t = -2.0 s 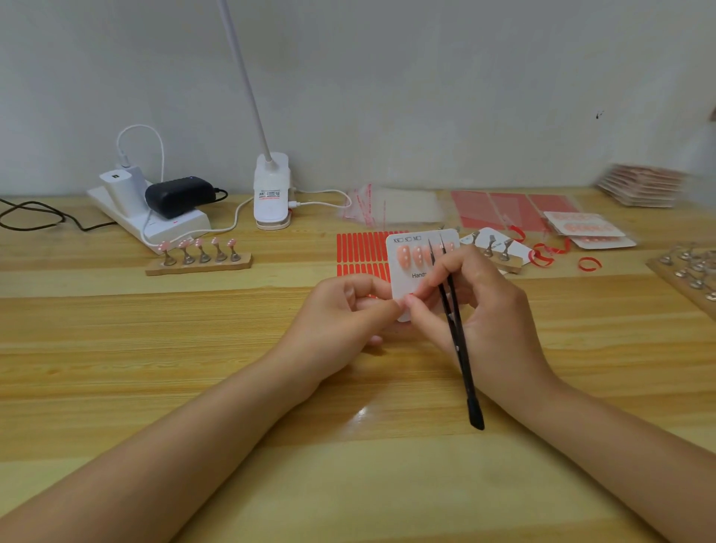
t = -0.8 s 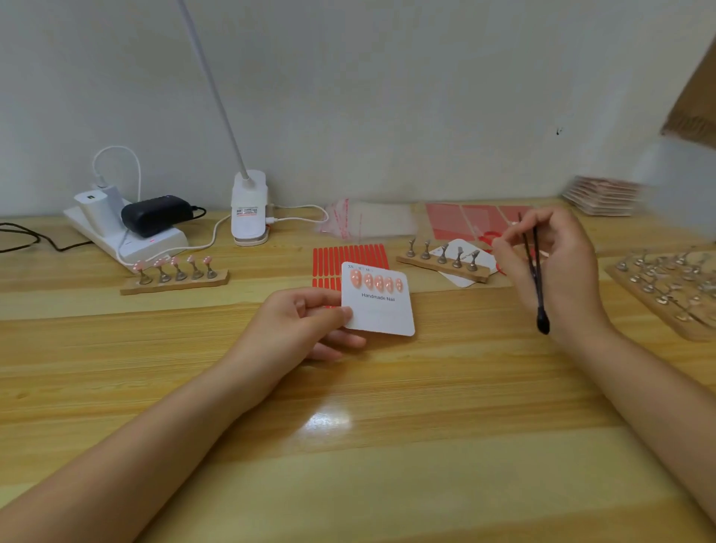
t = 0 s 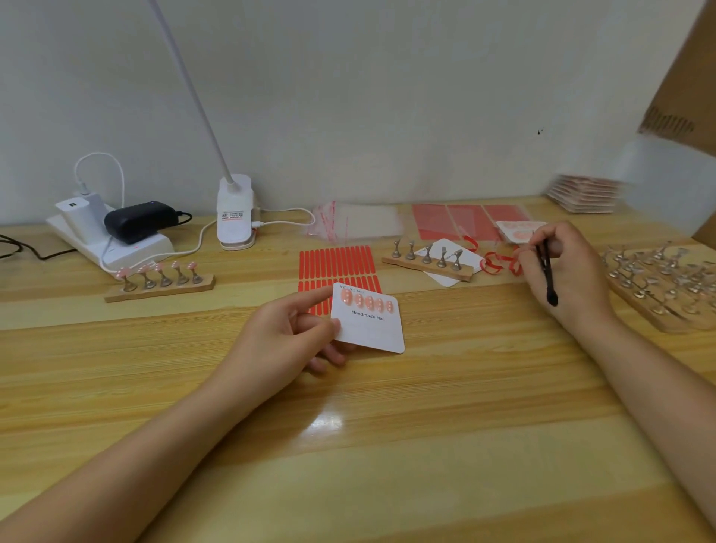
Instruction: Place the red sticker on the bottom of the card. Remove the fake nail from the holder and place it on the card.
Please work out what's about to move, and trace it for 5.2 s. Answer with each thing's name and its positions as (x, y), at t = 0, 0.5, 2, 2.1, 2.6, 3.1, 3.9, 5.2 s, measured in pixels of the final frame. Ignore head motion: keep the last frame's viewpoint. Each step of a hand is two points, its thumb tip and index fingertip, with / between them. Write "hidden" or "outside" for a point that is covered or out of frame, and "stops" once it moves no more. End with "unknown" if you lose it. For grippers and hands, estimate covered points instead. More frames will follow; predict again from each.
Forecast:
white nail display card: (368, 318) (368, 321) (344, 336) stops
black tweezers: (546, 269) (547, 272) (222, 285) (231, 282) (409, 280) (447, 227) (384, 294) (407, 363)
wooden nail holder: (160, 290) (160, 290) (161, 289) (166, 290) (335, 283) (348, 288) (343, 289) (338, 291)
pink decorated fake nail: (122, 273) (122, 273) (118, 273) (124, 273) (300, 263) (313, 272) (313, 272) (322, 332)
pink decorated fake nail: (142, 270) (142, 270) (139, 269) (145, 269) (318, 261) (331, 270) stops
pink decorated fake nail: (158, 268) (158, 268) (156, 267) (162, 267) (333, 259) (344, 268) stops
pink decorated fake nail: (176, 265) (176, 265) (175, 264) (182, 264) (349, 256) (359, 266) stops
small pink fake nail: (192, 265) (192, 265) (193, 264) (200, 264) (365, 257) (373, 266) stops
left hand: (339, 322)/(338, 278) (336, 320)/(344, 279) (135, 300)/(110, 266) (137, 301)/(116, 267) (305, 283)/(305, 269) (319, 278)/(319, 275) (320, 281)/(321, 278) (321, 361)/(323, 329)
right hand: (519, 249)/(525, 242) (511, 209)/(507, 211) (198, 284)/(204, 269) (206, 282)/(213, 268) (366, 280)/(382, 267) (398, 201)/(369, 221) (327, 285)/(336, 286) (341, 339)/(357, 350)

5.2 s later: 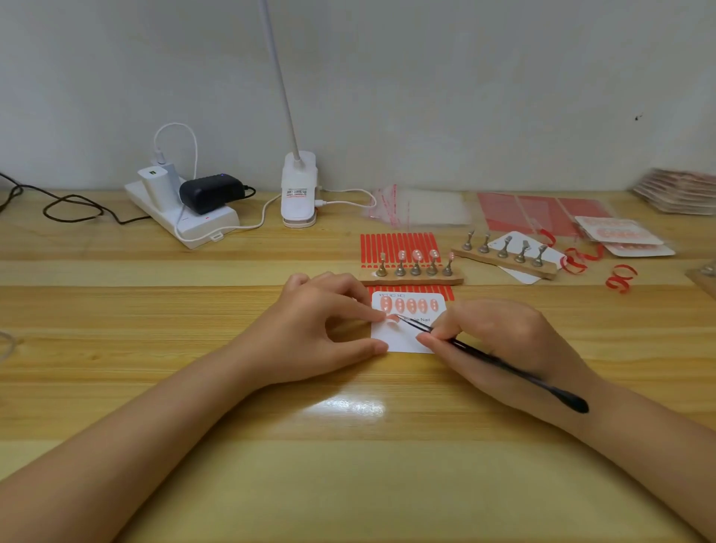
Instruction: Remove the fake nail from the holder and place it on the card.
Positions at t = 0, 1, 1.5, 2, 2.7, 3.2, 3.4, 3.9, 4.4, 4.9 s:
black tweezers: (492, 362) (484, 394) (535, 287) (485, 285) (487, 279) (493, 281) (490, 291) (484, 291) (488, 265) (494, 262)
pink decorated fake nail: (393, 319) (388, 333) stops
left hand: (395, 349)/(393, 316) (390, 346)/(390, 315) (386, 276)/(373, 265) (414, 266)/(407, 271) (416, 265)/(411, 270) (414, 268)/(404, 267) (410, 266)/(408, 266) (409, 266)/(408, 266) (411, 266)/(409, 265) (412, 268)/(405, 270)
right hand: (421, 329)/(433, 342) (416, 354)/(444, 366) (449, 264)/(469, 262) (421, 271)/(428, 270) (420, 267)/(430, 269) (429, 263)/(437, 264) (430, 274)/(435, 272) (422, 275)/(427, 275) (426, 249)/(438, 260) (427, 253)/(440, 262)

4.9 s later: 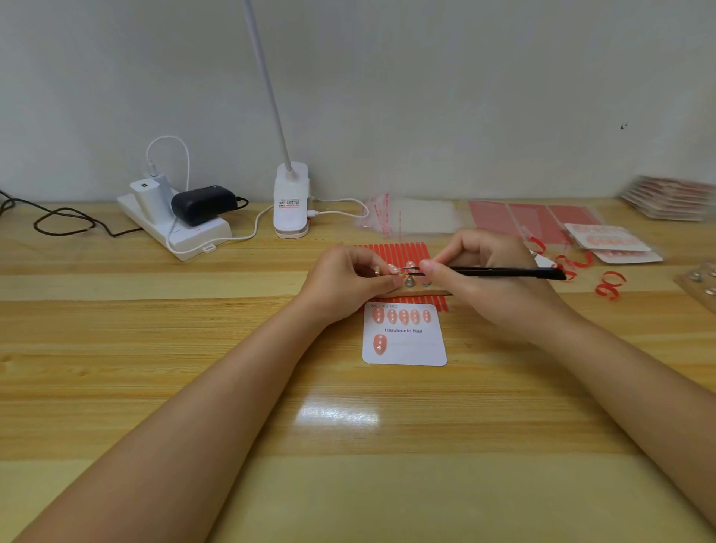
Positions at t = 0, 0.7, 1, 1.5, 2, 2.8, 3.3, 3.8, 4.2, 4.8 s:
black tweezers: (483, 272) (487, 289) (479, 283) (467, 304) (485, 303) (502, 284) (487, 291) (476, 308) (466, 318) (459, 318)
small metal nail stand: hidden (396, 280) (412, 269) (427, 271) (429, 277) (398, 260) (396, 276) stops
pink decorated fake nail: (393, 269) (398, 269) (422, 261) (433, 269) (440, 266) (452, 261) (441, 265) (430, 269) (425, 287) (401, 295)
left hand: (404, 277)/(397, 280) (407, 273)/(390, 275) (418, 270)/(424, 245) (422, 272)/(421, 294) (425, 282)/(435, 273) (407, 262)/(405, 260) (415, 278)/(403, 252) (443, 259)/(443, 287) (427, 293)/(422, 304) (400, 289)/(393, 308)
right hand: (417, 263)/(430, 273) (428, 255)/(431, 264) (424, 274)/(441, 247) (441, 274)/(446, 281) (438, 272)/(460, 278) (461, 247)/(484, 258) (445, 264)/(464, 268) (435, 272)/(450, 286) (432, 281)/(444, 302) (405, 298)/(433, 288)

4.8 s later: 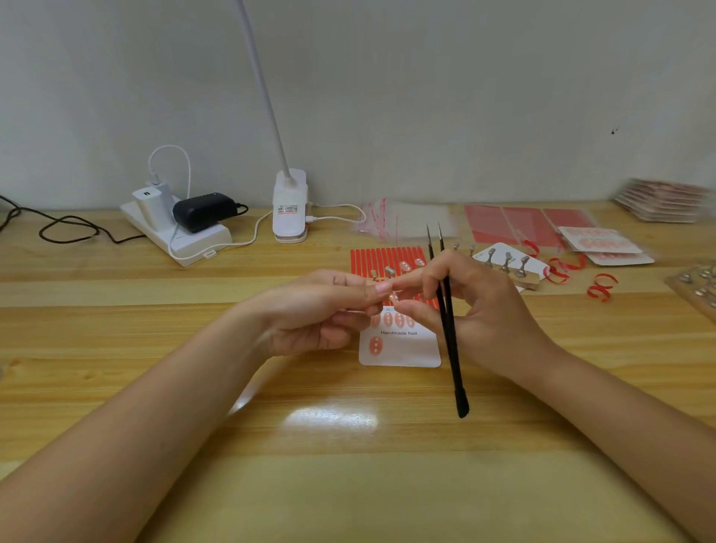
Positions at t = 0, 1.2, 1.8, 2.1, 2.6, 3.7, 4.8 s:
black tweezers: (449, 320) (423, 369) (421, 375) (425, 369) (471, 338) (486, 303) (449, 284)
wooden nail holder: (386, 282) (386, 282) (386, 282) (386, 282) (386, 282) (412, 294) (411, 296)
pink decorated fake nail: (394, 298) (388, 343) stops
left hand: (393, 292)/(385, 311) (386, 361)/(394, 327) (389, 363)/(384, 342) (386, 363)/(394, 349) (390, 341)/(398, 319) (416, 280)/(414, 277) (416, 281)/(416, 278)
right hand: (397, 301)/(424, 291) (381, 350)/(412, 351) (381, 357)/(403, 353) (386, 353)/(411, 349) (427, 304)/(442, 318) (425, 297)/(423, 282) (405, 290)/(415, 277)

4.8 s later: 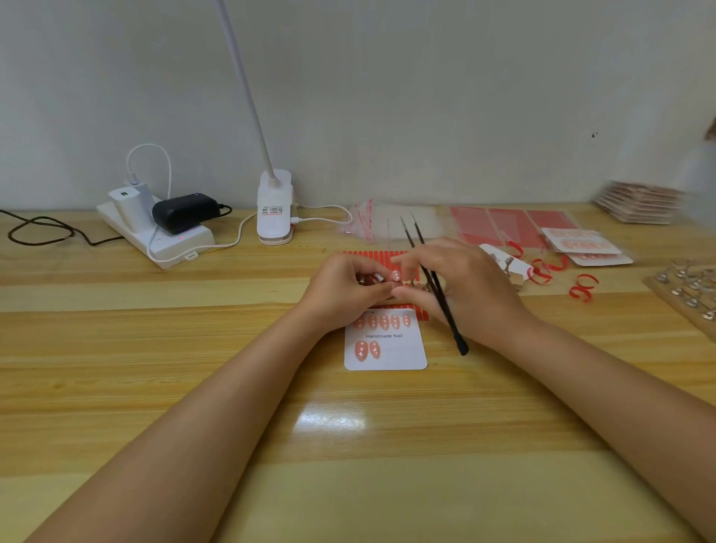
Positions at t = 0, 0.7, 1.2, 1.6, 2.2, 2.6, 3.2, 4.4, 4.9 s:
black tweezers: (434, 286) (437, 289) (425, 336) (414, 343) (412, 344) (419, 342) (481, 279) (439, 282) (441, 252)
wooden nail holder: (396, 298) (399, 299) (373, 303) (373, 303) (373, 303) (373, 303) (373, 303) (400, 304) (398, 304)
pink decorated fake nail: (395, 275) (399, 275) (389, 332) (384, 348) (381, 352) hidden hidden (381, 353) (381, 353)
pink decorated fake nail: (403, 276) (403, 276) (403, 276) (403, 276) (403, 276) (403, 276) (403, 276) (415, 278) (424, 250)
left hand: (401, 283)/(402, 280) (406, 286)/(404, 285) (365, 241)/(375, 231) (373, 357)/(376, 338) (377, 361)/(389, 349) (372, 364)/(383, 363) (398, 332)/(393, 337) (422, 288)/(414, 294) (427, 294)/(416, 295)
right hand: (390, 292)/(400, 279) (396, 270)/(423, 277) (383, 344)/(412, 333) (371, 363)/(397, 335) (364, 363)/(391, 333) (377, 349)/(404, 330) (442, 266)/(471, 267) (405, 279)/(420, 275) (420, 244)/(415, 236)

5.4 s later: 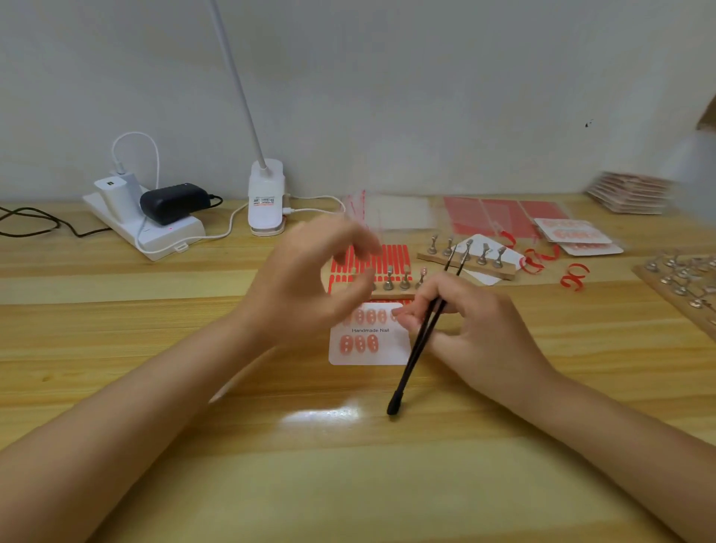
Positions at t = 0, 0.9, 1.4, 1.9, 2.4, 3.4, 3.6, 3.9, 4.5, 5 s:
black tweezers: (427, 327) (406, 353) (414, 343) (408, 360) (405, 367) (475, 296) (462, 281) (458, 284) (471, 268) (449, 350)
pink decorated fake nail: (399, 316) (391, 332) (387, 328) (387, 335) (386, 342) stops
small pink fake nail: (424, 271) (424, 271) (424, 271) (424, 271) (424, 271) (424, 271) (424, 271) (425, 272) (435, 249) (406, 322)
left hand: (375, 265)/(376, 254) (383, 357)/(389, 333) (383, 357)/(379, 334) (382, 359)/(379, 336) (381, 358)/(378, 335) (401, 324)/(395, 292) (415, 284)/(406, 254) (428, 276)/(423, 271) (429, 281)/(423, 276) (390, 334)/(395, 316)
right hand: (399, 320)/(413, 320) (406, 342)/(399, 339) (394, 333)/(400, 329) (396, 335)/(404, 333) (403, 351)/(400, 345) (426, 281)/(464, 280) (419, 280)/(457, 273) (423, 275)/(452, 275) (437, 247)/(466, 255) (406, 326)/(441, 336)

